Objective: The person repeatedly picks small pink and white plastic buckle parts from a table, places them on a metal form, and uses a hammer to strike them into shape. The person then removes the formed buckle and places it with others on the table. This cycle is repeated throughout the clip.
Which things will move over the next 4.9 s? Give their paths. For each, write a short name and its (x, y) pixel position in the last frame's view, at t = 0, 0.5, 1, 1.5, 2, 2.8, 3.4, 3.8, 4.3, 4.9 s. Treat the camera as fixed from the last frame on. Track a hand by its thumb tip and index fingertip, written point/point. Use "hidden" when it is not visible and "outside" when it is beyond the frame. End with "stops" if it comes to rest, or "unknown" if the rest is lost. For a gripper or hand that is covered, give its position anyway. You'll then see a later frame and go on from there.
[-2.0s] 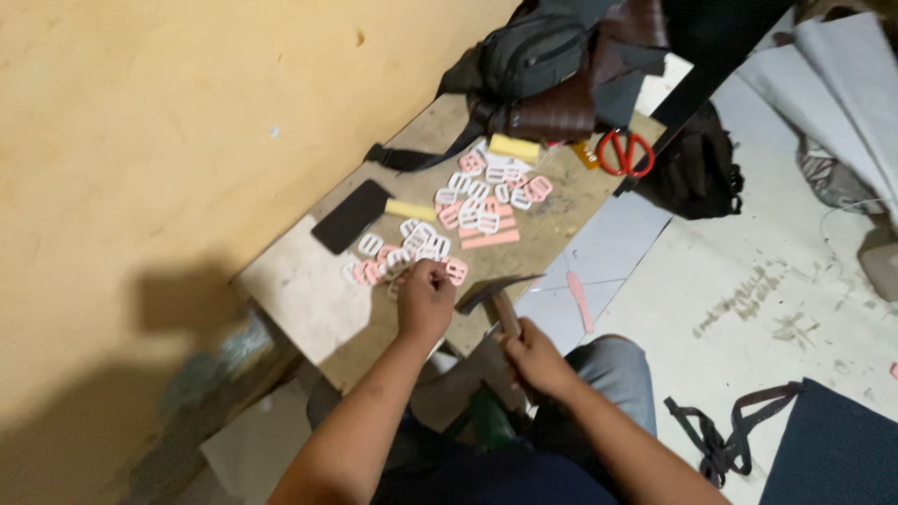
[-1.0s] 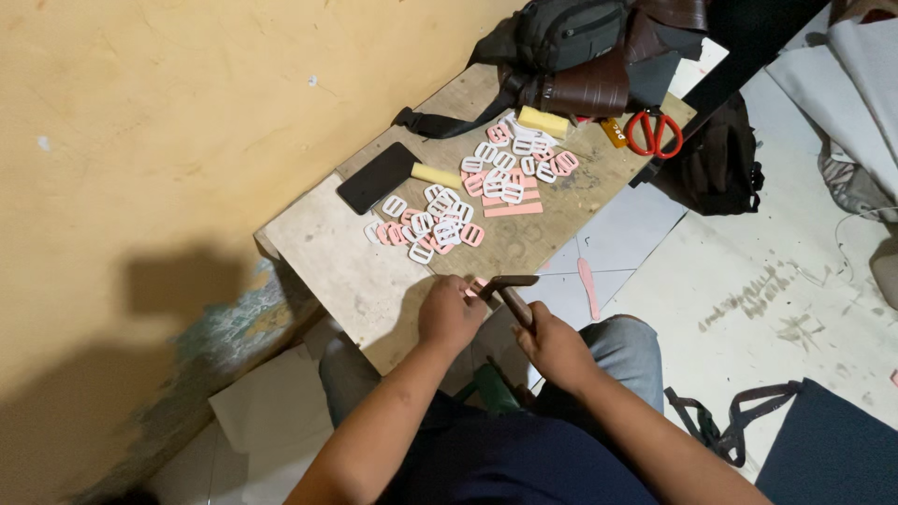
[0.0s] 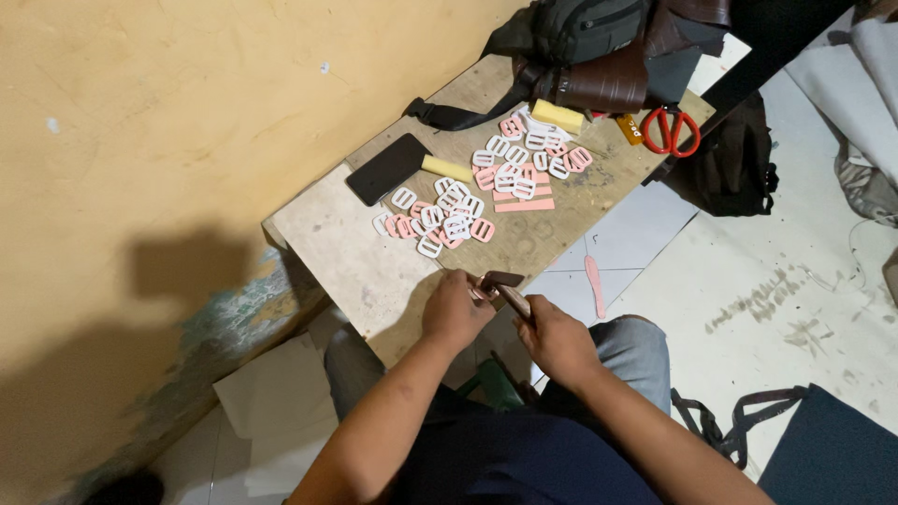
wooden-handled hammer: (516, 300) (515, 295) (527, 304) (525, 300) (529, 297) (520, 307) (505, 298) (534, 296) (522, 315) (518, 298)
left hand: (489, 306)/(471, 288) (490, 307)/(471, 286) (484, 306)/(469, 283) (481, 309)/(473, 288) (478, 306)/(478, 279) (483, 313)/(481, 304) (483, 313)/(480, 307) (480, 301)/(484, 292) (478, 285)/(473, 292) (476, 287)/(465, 283)
right hand: (517, 323)/(529, 308) (514, 318)/(530, 310) (524, 326)/(537, 316) (520, 321)/(537, 314) (524, 320)/(535, 313) (516, 323)/(531, 313) (509, 321)/(520, 308) (523, 318)/(534, 322) (518, 336)/(532, 326) (514, 322)/(532, 317)

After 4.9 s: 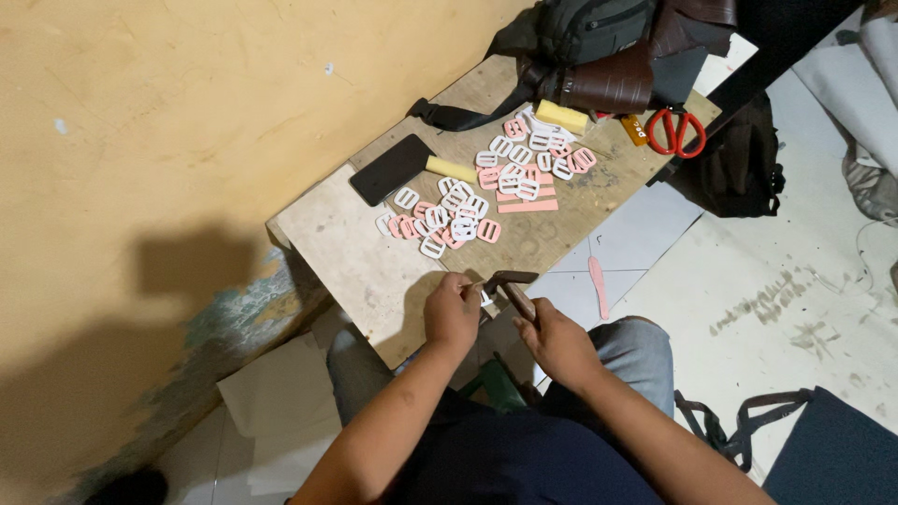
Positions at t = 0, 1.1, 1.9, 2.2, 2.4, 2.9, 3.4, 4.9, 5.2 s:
pink and white buckle: (488, 230) (488, 230) (488, 230) (488, 230) (488, 230) (488, 230) (488, 230) (487, 224) (464, 202)
left hand: (478, 288)/(467, 284) (483, 300)/(480, 279) (491, 315)/(492, 306) (481, 320)/(488, 307) (482, 316)/(488, 305) (476, 304)/(464, 281) (485, 312)/(480, 276) (466, 269)/(452, 272) (466, 267)/(453, 270)
right hand: (516, 323)/(535, 318) (523, 315)/(535, 308) (527, 331)/(540, 321) (523, 330)/(534, 314) (521, 323)/(536, 317) (516, 323)/(529, 307) (521, 322)/(529, 329) (484, 228)/(502, 229) (464, 216)/(473, 217)

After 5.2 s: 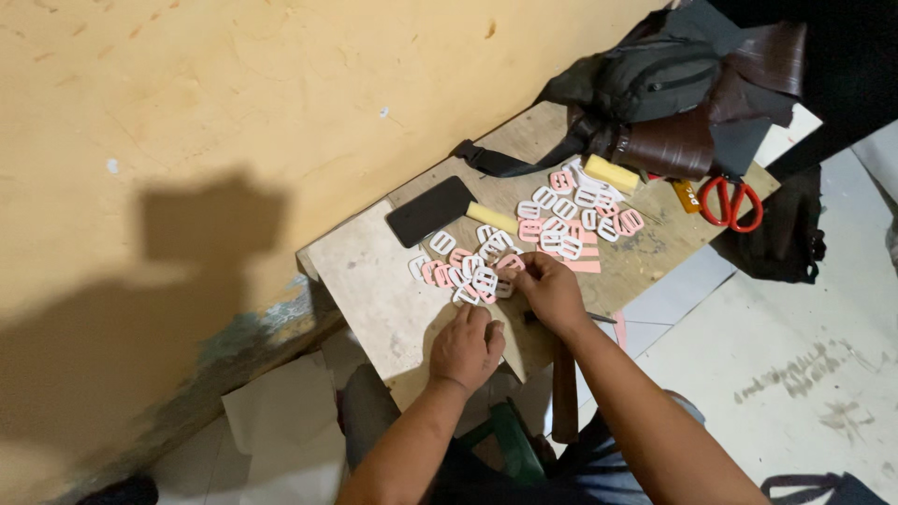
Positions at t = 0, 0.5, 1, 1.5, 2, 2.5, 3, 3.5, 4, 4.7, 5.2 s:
wooden-handled hammer: (564, 365) (564, 365) (564, 365) (564, 365) (564, 365) (564, 365) (564, 365) (563, 358) (568, 396) (570, 375) (566, 380)
pink and white buckle: (509, 264) (485, 260) (479, 251) (415, 274) stops
pink and white buckle: hidden hidden hidden hidden hidden hidden (528, 322) (528, 352) (521, 360) (525, 363) (520, 352)
left hand: (498, 324)/(484, 325) (500, 325)/(486, 323) (499, 330)/(485, 317) (493, 344)/(482, 323) (489, 344)/(481, 323) (497, 325)/(485, 324) (493, 323)/(486, 316) (522, 365)/(520, 337) (518, 381)/(512, 354) (515, 376)/(513, 351) (515, 342)/(508, 344)
right hand: (503, 271)/(511, 272) (490, 253)/(483, 261) (478, 260)/(492, 236) (450, 247)/(461, 218) (470, 264)/(481, 246) (553, 242)/(571, 221) (536, 330)/(541, 325) (552, 363)/(548, 367) (561, 418)/(577, 403) (558, 403)/(572, 404) (557, 408)/(572, 407)

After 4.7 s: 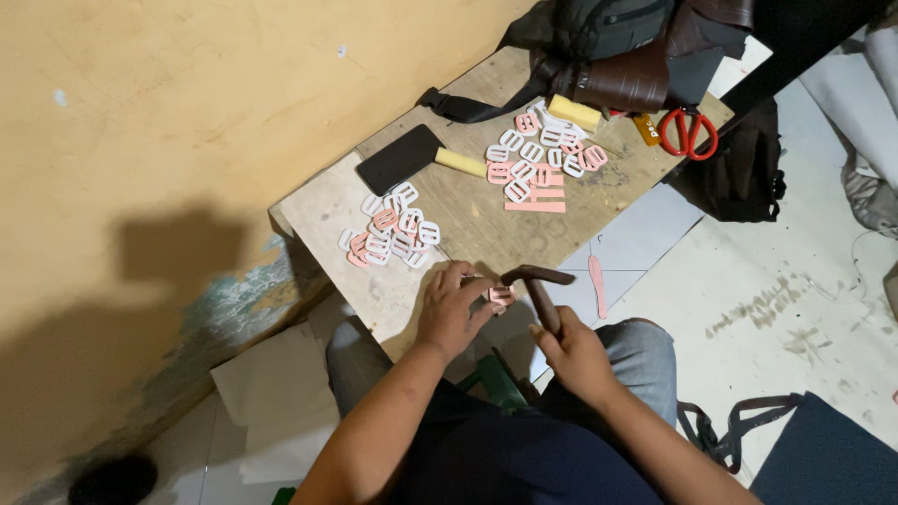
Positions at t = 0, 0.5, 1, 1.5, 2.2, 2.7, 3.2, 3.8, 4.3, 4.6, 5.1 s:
wooden-handled hammer: (543, 302) (540, 306) (552, 286) (544, 276) stops
pink and white buckle: (501, 296) (496, 288) (412, 228) hidden hidden hidden hidden hidden hidden hidden hidden
pink and white buckle: (516, 191) (516, 191) (516, 191) (516, 191) (517, 187) (504, 222) (457, 215) (443, 238) stops
pink and white buckle: (522, 171) (522, 171) (522, 171) (522, 171) (522, 171) (522, 171) (522, 171) (522, 169) (530, 169) (523, 190) (453, 224)
left hand: (492, 308)/(489, 285) (491, 278)/(484, 282) (416, 220)/(410, 229) (472, 271)/(458, 276) stops
right hand: (534, 329)/(547, 330) (533, 334)/(547, 334) (545, 295)/(536, 304) (546, 256)/(567, 256) (518, 189)/(527, 183) (510, 234)/(518, 230) (446, 202)/(450, 192) (507, 171)/(518, 154) (534, 152)/(533, 157) (534, 185)/(531, 186) (508, 189)/(515, 172)

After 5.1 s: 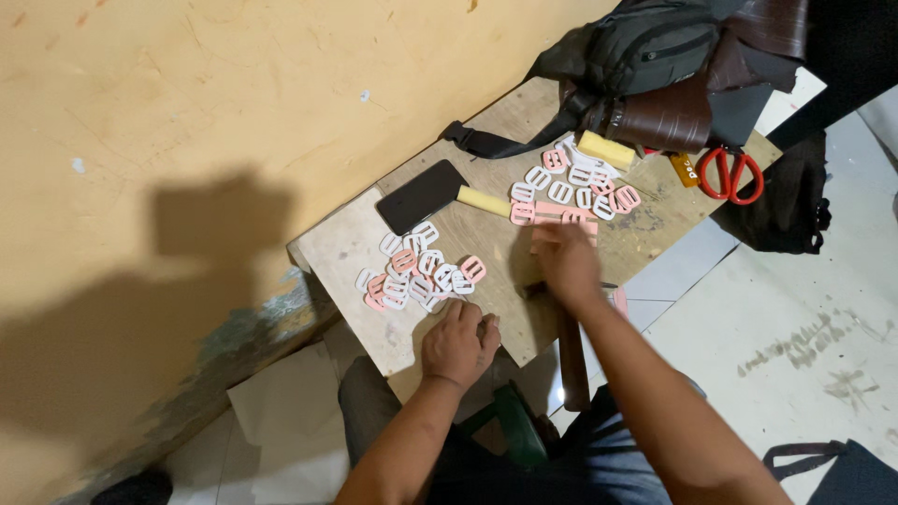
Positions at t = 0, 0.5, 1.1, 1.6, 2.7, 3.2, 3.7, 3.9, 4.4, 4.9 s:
wooden-handled hammer: (570, 339) (570, 339) (570, 339) (562, 329) (563, 381) (555, 361) (549, 370) (544, 355) (567, 335) (565, 339)
pink and white buckle: (574, 217) (556, 225) (529, 259) (508, 342) (513, 346) (523, 343) (513, 342) (516, 336) (513, 332) (458, 266)
left hand: (495, 321)/(478, 322) (495, 319)/(477, 322) (495, 320)/(477, 321) (487, 318)/(477, 315) (502, 335)/(496, 335) (511, 356)/(502, 334) (511, 364)/(488, 318) (509, 365)/(483, 315) (519, 351)/(509, 324) (470, 289)/(437, 264)
right hand: (532, 236)/(541, 218) (558, 216)/(556, 222) (536, 258)/(532, 257) (538, 330)/(551, 313) (553, 394)/(566, 380) (547, 383)/(563, 378) (538, 387)/(554, 382) (537, 379)/(552, 372) (560, 336)/(551, 352) (566, 325)/(583, 331)

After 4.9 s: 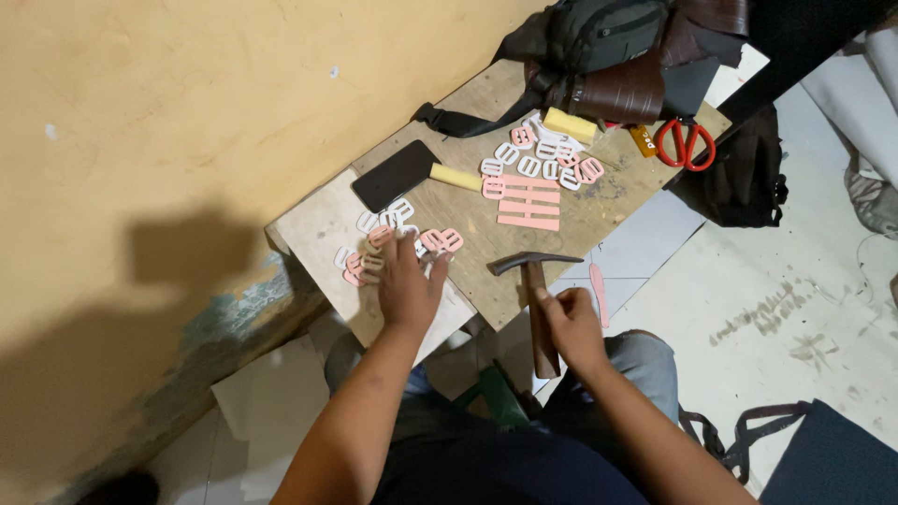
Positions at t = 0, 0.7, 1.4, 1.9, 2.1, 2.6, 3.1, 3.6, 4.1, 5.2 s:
wooden-handled hammer: (537, 297) (539, 307) (539, 307) (536, 294) (540, 298) (530, 322) (560, 317) (536, 317) (541, 300) (533, 307)
pink and white buckle: (492, 187) (495, 185) (496, 264) (494, 303) (494, 303) (498, 309) (504, 301) (498, 300) (499, 290) (520, 332)
left hand: (446, 257)/(414, 235) (482, 295)/(465, 285) (476, 290)/(462, 287) (484, 299)/(465, 283) (472, 294)/(465, 282) (477, 321)/(468, 289) (491, 310)/(496, 300) (491, 298)/(485, 296) (490, 295)/(490, 294) (517, 336)/(517, 321)
right hand: (539, 286)/(556, 293) (492, 192)/(504, 165) (499, 264)/(501, 264) (521, 296)/(542, 280) (526, 309)/(529, 313) (526, 351)/(536, 334) (544, 337)/(551, 340) (530, 340)/(545, 335) (530, 303)/(526, 320) (541, 330)/(531, 333)

